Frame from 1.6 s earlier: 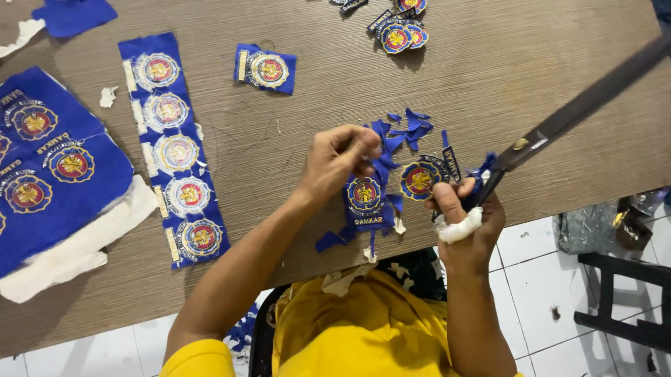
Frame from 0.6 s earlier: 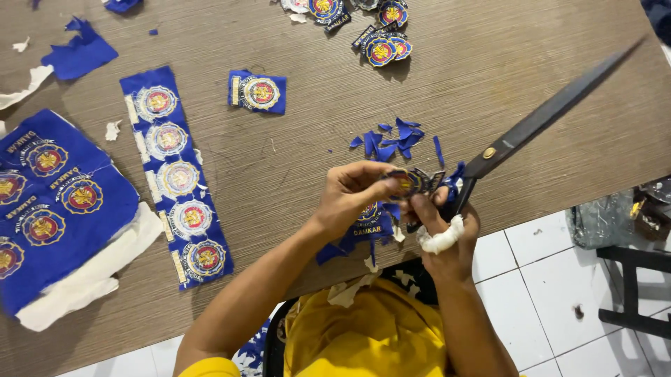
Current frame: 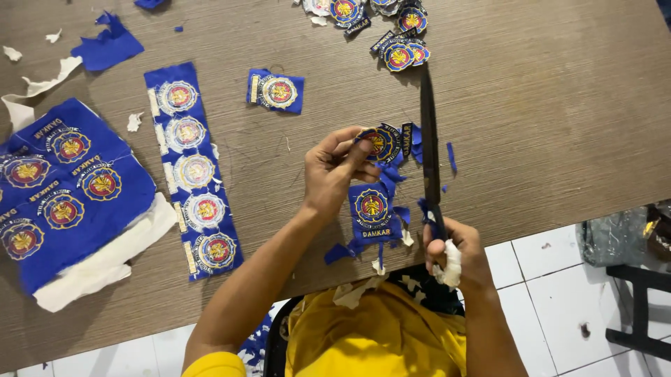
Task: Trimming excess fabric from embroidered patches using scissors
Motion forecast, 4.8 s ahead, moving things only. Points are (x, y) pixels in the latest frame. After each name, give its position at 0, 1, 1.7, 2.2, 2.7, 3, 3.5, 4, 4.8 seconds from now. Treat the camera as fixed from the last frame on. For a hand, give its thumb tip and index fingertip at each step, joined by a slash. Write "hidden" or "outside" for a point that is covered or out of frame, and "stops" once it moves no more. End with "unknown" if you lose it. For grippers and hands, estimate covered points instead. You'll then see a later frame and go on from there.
large black scissors: (432, 182) (431, 178) (450, 167) (452, 174) (443, 175) (421, 183) (412, 185) (419, 180) (418, 186)
trimmed embroidered patch: (384, 143) (369, 134) (367, 98) (374, 79) stops
embroidered patch on blue fabric rectangle: (372, 213) (372, 213) (372, 213) (372, 213) (305, 171) (290, 156) (313, 163) (339, 164) (328, 165)
left hand: (367, 144)/(365, 131) (365, 140)/(353, 124) (357, 102)/(358, 86) (383, 188)/(378, 165) (305, 169)/(313, 179) (283, 166)/(294, 165) (304, 170)/(298, 158) (326, 169)/(324, 163) (322, 165)/(321, 145)
right hand: (429, 246)/(424, 244) (432, 241)/(424, 241) (453, 230)/(432, 233) (450, 228)/(432, 235) (442, 223)/(430, 234) (430, 222)/(424, 238) (422, 223)/(424, 243) (426, 220)/(429, 238) (430, 239)/(432, 247)

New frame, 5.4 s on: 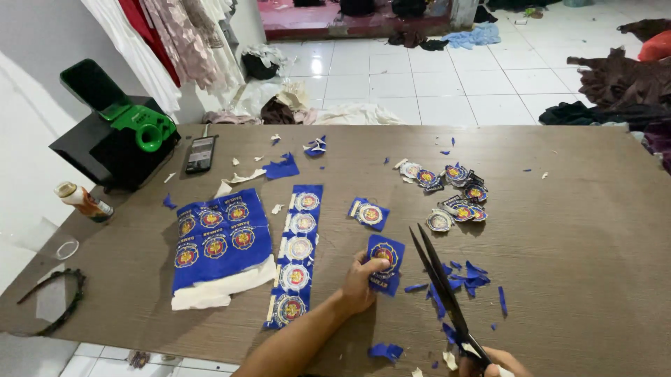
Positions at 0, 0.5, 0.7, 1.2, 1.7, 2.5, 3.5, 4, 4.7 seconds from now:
large black scissors: (453, 309) (450, 286) (434, 263) (425, 260) (436, 262) (427, 267) (430, 264) stops
embroidered patch on blue fabric rectangle: (383, 263) (379, 263) (383, 256) (381, 242) (374, 223) (356, 224) (369, 225) (370, 219) (357, 218)
left hand: (389, 263)/(389, 255) (389, 262)/(398, 272) (394, 258)/(395, 259) (391, 238)/(383, 229) (378, 229)/(374, 228) (363, 221)/(365, 224) (372, 224)/(368, 216) (360, 229)/(374, 217) (363, 221)/(357, 213)
right hand: (488, 362)/(468, 375) (449, 331)/(440, 327) (440, 309)/(437, 314) (458, 296)/(441, 315) (467, 295)/(453, 313) (463, 300)/(453, 318) (462, 294)/(453, 316) (458, 287)/(447, 311) (457, 287)/(446, 312)

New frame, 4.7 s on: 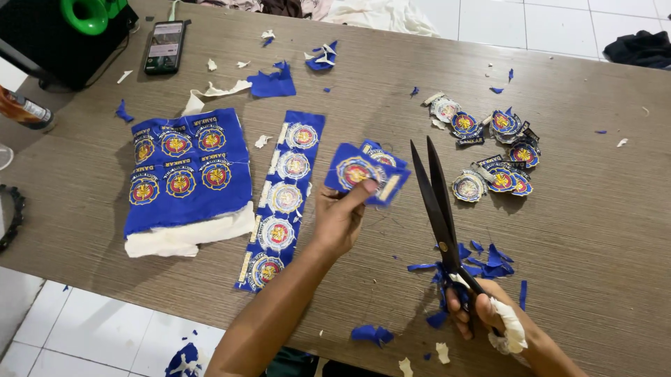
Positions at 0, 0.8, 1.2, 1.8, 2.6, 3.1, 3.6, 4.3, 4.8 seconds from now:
large black scissors: (449, 249) (443, 264) (447, 259) (452, 254) (447, 251) stops
embroidered patch on blue fabric rectangle: (365, 176) (372, 185) (379, 192) (382, 195) (380, 192) (377, 191) (376, 190) (394, 206) (395, 206)
left hand: (374, 186)/(366, 170) (398, 202)/(390, 187) (405, 211)/(397, 204) (405, 209)/(398, 196) (402, 208)/(393, 186) (401, 205)/(390, 190) (399, 205)/(391, 189) (405, 210)/(402, 200) (406, 208)/(404, 205)
right hand: (486, 301)/(457, 312) (462, 322)/(462, 324) (481, 318)/(473, 319) (487, 309)/(488, 318) (477, 312)/(481, 316) (471, 310)/(485, 316) (466, 312)/(488, 317) (478, 314)/(477, 315) (469, 311)/(469, 317)

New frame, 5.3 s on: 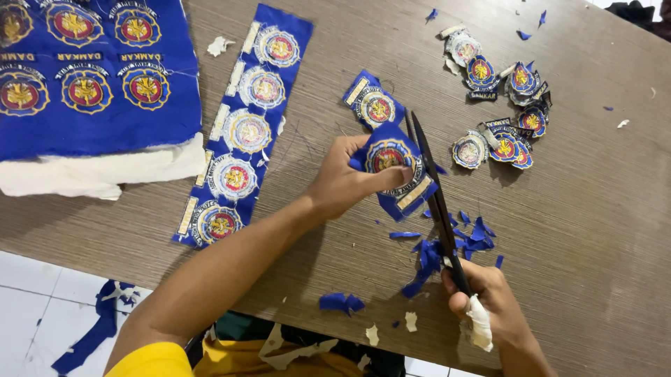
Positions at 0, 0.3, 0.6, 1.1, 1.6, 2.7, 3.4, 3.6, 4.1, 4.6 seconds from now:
large black scissors: (443, 226) (443, 228) (458, 214) (461, 205) (443, 215) stops
embroidered patch on blue fabric rectangle: (394, 168) (392, 167) (389, 147) (374, 118) (374, 87) (414, 123) (406, 141) stops
left hand: (410, 174)/(403, 169) (407, 174)/(401, 166) (402, 163)/(397, 125) (375, 131)/(375, 107) (381, 122)/(384, 112) (392, 138)/(361, 100) (401, 156)/(356, 128) stops
right hand: (458, 300)/(455, 298) (453, 301)/(456, 302) (461, 286)/(453, 287) (497, 292)/(463, 274) (487, 290)/(469, 286) (481, 295)/(466, 289) (481, 297)/(464, 291) (481, 296)/(464, 291) (474, 295)/(470, 293) (465, 293)/(471, 293)

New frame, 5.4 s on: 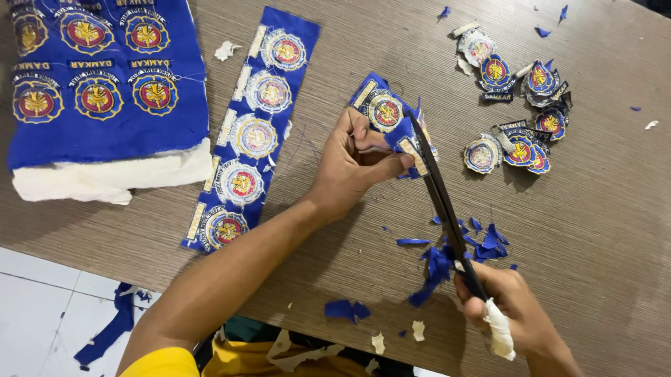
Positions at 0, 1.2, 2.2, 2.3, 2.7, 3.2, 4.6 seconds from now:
large black scissors: (451, 227) (464, 219) (451, 225) stops
embroidered patch on blue fabric rectangle: (412, 145) (415, 121) (433, 142) (431, 142) (434, 148) (434, 151) (418, 140)
left hand: (408, 162)/(360, 139) (401, 149)/(397, 106) (412, 171)/(394, 125) (411, 165)/(377, 131) (412, 172)/(373, 140) (413, 174)/(369, 141) (410, 169)/(411, 154)
right hand: (474, 305)/(474, 307) (478, 290)/(474, 292) (484, 307)/(472, 300) (484, 309)/(470, 301) (480, 308)/(471, 301) (477, 310)/(475, 302) (478, 304)/(462, 297)

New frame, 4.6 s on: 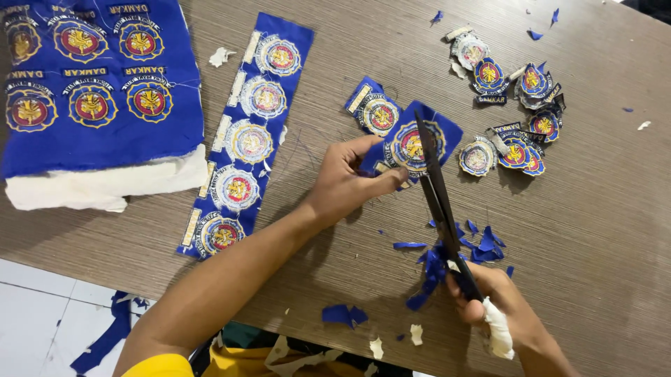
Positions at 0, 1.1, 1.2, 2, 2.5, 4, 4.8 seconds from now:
embroidered patch on blue fabric rectangle: (412, 145) (405, 153) (406, 152) (401, 158) (408, 174) (385, 171) (403, 194)
left hand: (405, 173)/(405, 158) (410, 181)/(410, 173) (412, 182)/(414, 172) (412, 186)/(409, 181) (411, 170)/(410, 166) (395, 167)/(396, 165) (414, 190)/(407, 191)
right hand: (474, 307)/(459, 300) (467, 303)/(460, 301) (469, 302)/(459, 300) (462, 301)/(463, 303) (467, 303)/(458, 299) (458, 310)/(466, 306) (476, 319)/(461, 305)

